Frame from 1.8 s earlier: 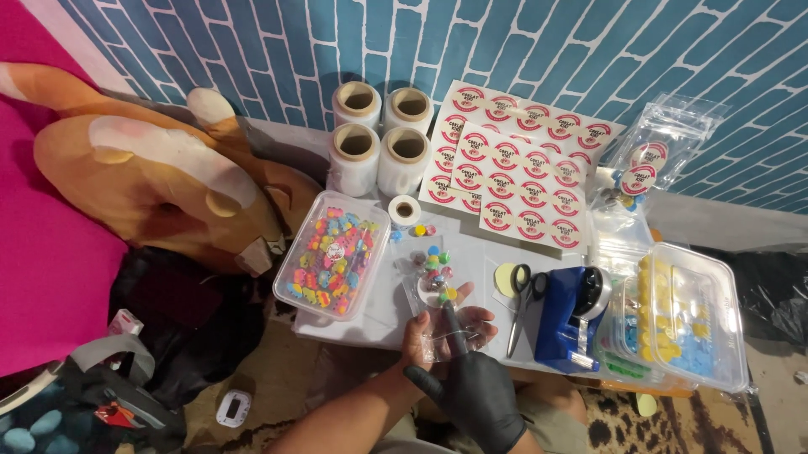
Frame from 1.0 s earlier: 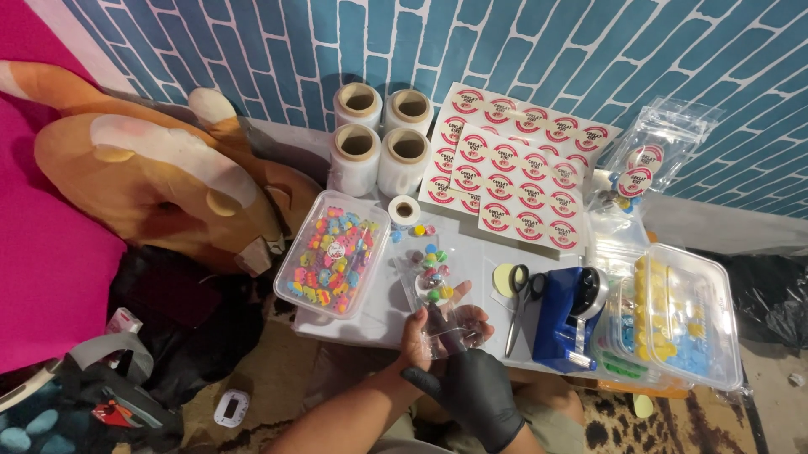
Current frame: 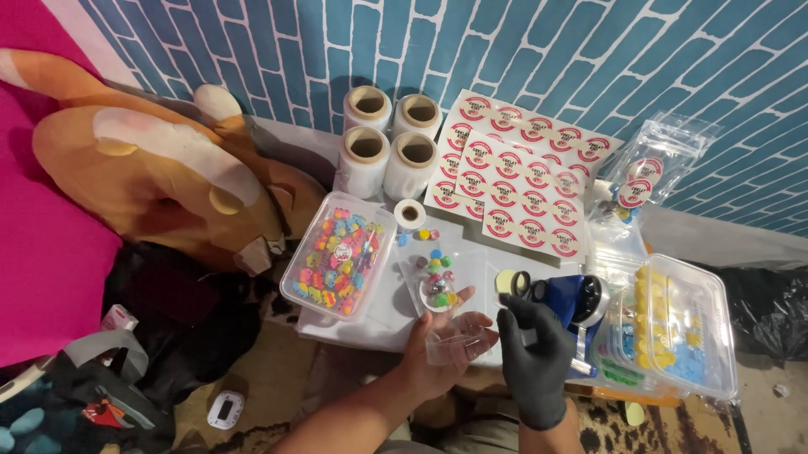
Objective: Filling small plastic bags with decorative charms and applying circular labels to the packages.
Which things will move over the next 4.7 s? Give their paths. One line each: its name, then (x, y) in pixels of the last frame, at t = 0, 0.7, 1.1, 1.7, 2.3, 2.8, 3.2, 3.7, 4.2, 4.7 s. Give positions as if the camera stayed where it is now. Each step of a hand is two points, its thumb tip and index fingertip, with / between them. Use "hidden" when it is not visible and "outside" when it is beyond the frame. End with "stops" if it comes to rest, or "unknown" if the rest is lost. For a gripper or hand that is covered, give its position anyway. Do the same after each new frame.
small pink charm: (434, 235) (432, 232) (446, 235) (472, 365) (453, 342) (454, 341) (453, 329) (449, 325) (454, 315) (454, 310)
left hand: (428, 312)/(473, 292) (412, 304)/(468, 289) (412, 306)/(467, 289) (423, 309)/(473, 289) (425, 307)/(475, 290) (419, 304)/(474, 286) (422, 308)/(474, 288) stops
right hand: (507, 311)/(506, 298) (430, 234)/(441, 237) (436, 232)/(439, 231) (471, 366)/(480, 362) (459, 353)/(463, 332) (463, 359)/(467, 348) (450, 365)/(454, 327) (453, 365)/(453, 338) (450, 362)/(460, 349) (447, 363)/(456, 324)

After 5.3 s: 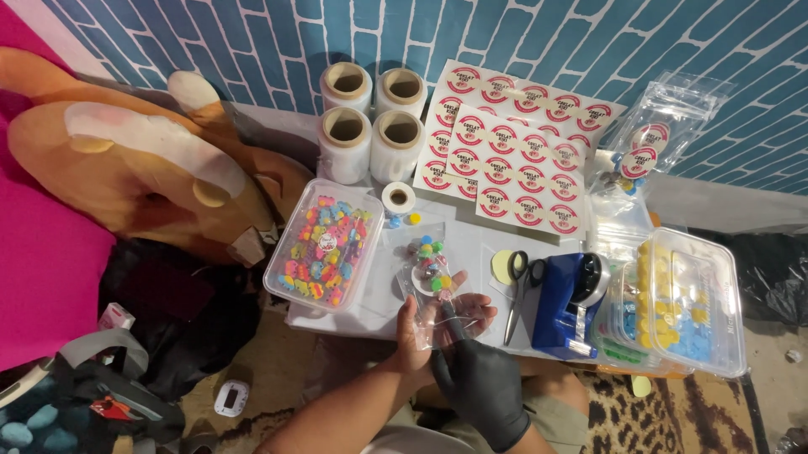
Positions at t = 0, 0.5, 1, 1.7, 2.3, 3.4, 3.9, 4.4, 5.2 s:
small blue charm: (394, 221) (394, 221) (394, 221) (394, 221) (394, 221) (394, 221) (477, 267) (463, 359) (443, 319)
left hand: (411, 298)/(464, 275) (411, 300)/(466, 278) (415, 302)/(480, 283) (415, 299)/(449, 299) (413, 298)/(452, 299) (405, 297)/(475, 298) (406, 297)/(471, 293) (402, 294)/(464, 272) (402, 294)/(467, 273)
right hand: (441, 354)/(447, 303) (436, 355)/(446, 303) (457, 282)/(453, 285) (377, 215)/(413, 226) (396, 220)/(415, 228) (500, 265)/(500, 263) (478, 267)/(481, 268) (465, 366)/(469, 360) (460, 347)/(450, 322)

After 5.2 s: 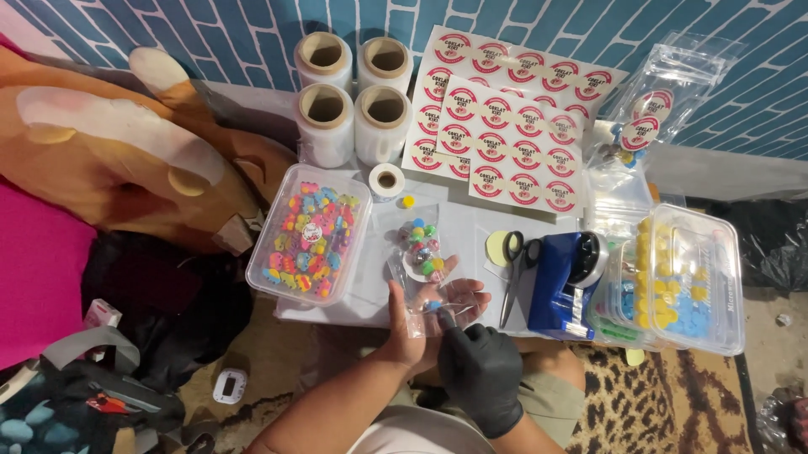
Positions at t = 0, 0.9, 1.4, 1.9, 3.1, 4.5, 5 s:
small blue charm: (433, 306) (433, 292) (427, 287) (427, 284) (419, 283) (421, 279) (424, 278)
small yellow charm: (408, 202) (408, 202) (408, 202) (408, 202) (408, 206) (468, 348) (506, 318)
right hand: (452, 334)/(440, 309) (444, 348)/(442, 306) (438, 347)/(423, 304) (441, 348)/(444, 324) (410, 208)/(421, 208) (462, 349)/(475, 345) (501, 330)/(518, 301)

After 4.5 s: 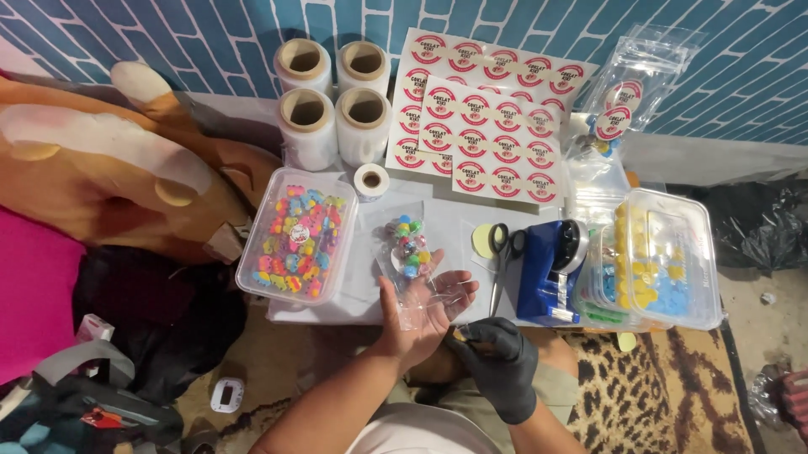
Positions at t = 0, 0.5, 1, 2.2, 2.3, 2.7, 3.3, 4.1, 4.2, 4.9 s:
small yellow charm: (458, 335) (494, 304) (489, 301) (494, 274) (492, 278) (490, 280) (499, 280) (446, 320) (445, 314) (422, 283)
right hand: (453, 338)/(465, 333) (489, 316)/(504, 287) (476, 314)/(489, 293) (477, 286)/(491, 255) (476, 288)/(486, 263) (473, 283)/(489, 275) (497, 281)/(484, 276) (439, 328)/(447, 324) (434, 320)/(446, 320) (440, 339)/(441, 298)

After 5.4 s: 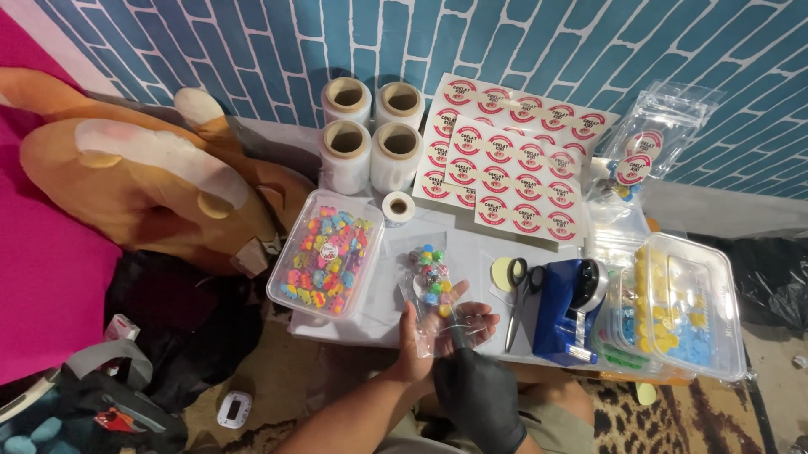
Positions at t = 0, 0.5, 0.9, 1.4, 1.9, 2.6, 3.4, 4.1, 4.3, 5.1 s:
clear plastic zip bag with round label: (437, 298) (434, 297) (434, 293) (445, 313) (488, 295) (466, 299) (467, 293) (453, 331) stops
small yellow charm: (444, 310) (443, 304) (443, 305) (453, 321) (458, 302) (464, 275) (469, 276) (456, 312) (455, 314) (452, 320)
left hand: (407, 301)/(469, 285) (406, 302)/(466, 283) (398, 295)/(467, 282) (403, 295)/(475, 308) (447, 341)/(419, 323) (462, 317)/(440, 266) (458, 333)/(447, 276) (460, 303)/(456, 299) (460, 309)/(455, 312) (453, 300)/(455, 296)
right hand: (447, 365)/(454, 321) (447, 363)/(443, 317) (462, 365)/(457, 352) (486, 352)/(486, 349) (529, 286)/(537, 262) (462, 305)/(475, 280) (456, 304)/(470, 290) (455, 317)/(462, 311) (455, 306)/(462, 300) (465, 297)/(470, 297)

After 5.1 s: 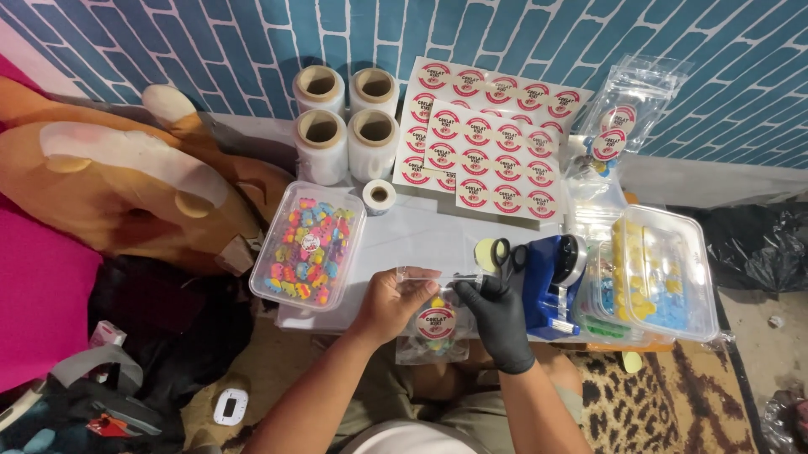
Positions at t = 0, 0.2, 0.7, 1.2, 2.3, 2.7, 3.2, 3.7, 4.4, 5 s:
clear plastic zip bag with round label: (434, 317) (434, 316) (436, 320) (436, 309) (458, 275) (457, 278) (458, 271) (456, 272) (441, 284) (435, 300)
small yellow charm: (437, 303) (438, 303) (439, 310) (430, 293) (455, 260) (459, 268) (460, 256) (454, 257) (441, 269) (434, 288)
left hand: (436, 284)/(438, 279) (436, 284)/(440, 278) (434, 281)/(442, 281) (407, 259)/(422, 257) (425, 278)/(424, 286) (424, 284)/(418, 291) (419, 300)/(410, 319) (432, 321)/(412, 334) (413, 280)/(410, 298) (416, 268)/(421, 287)
right hand: (449, 280)/(454, 279) (452, 278)/(458, 278) (459, 265)/(463, 277) (457, 283)/(461, 270) (481, 324)/(485, 315) (484, 299)/(480, 296) (482, 283)/(483, 283) (487, 288)/(481, 286) (479, 298)/(472, 293) (476, 283)/(466, 295)

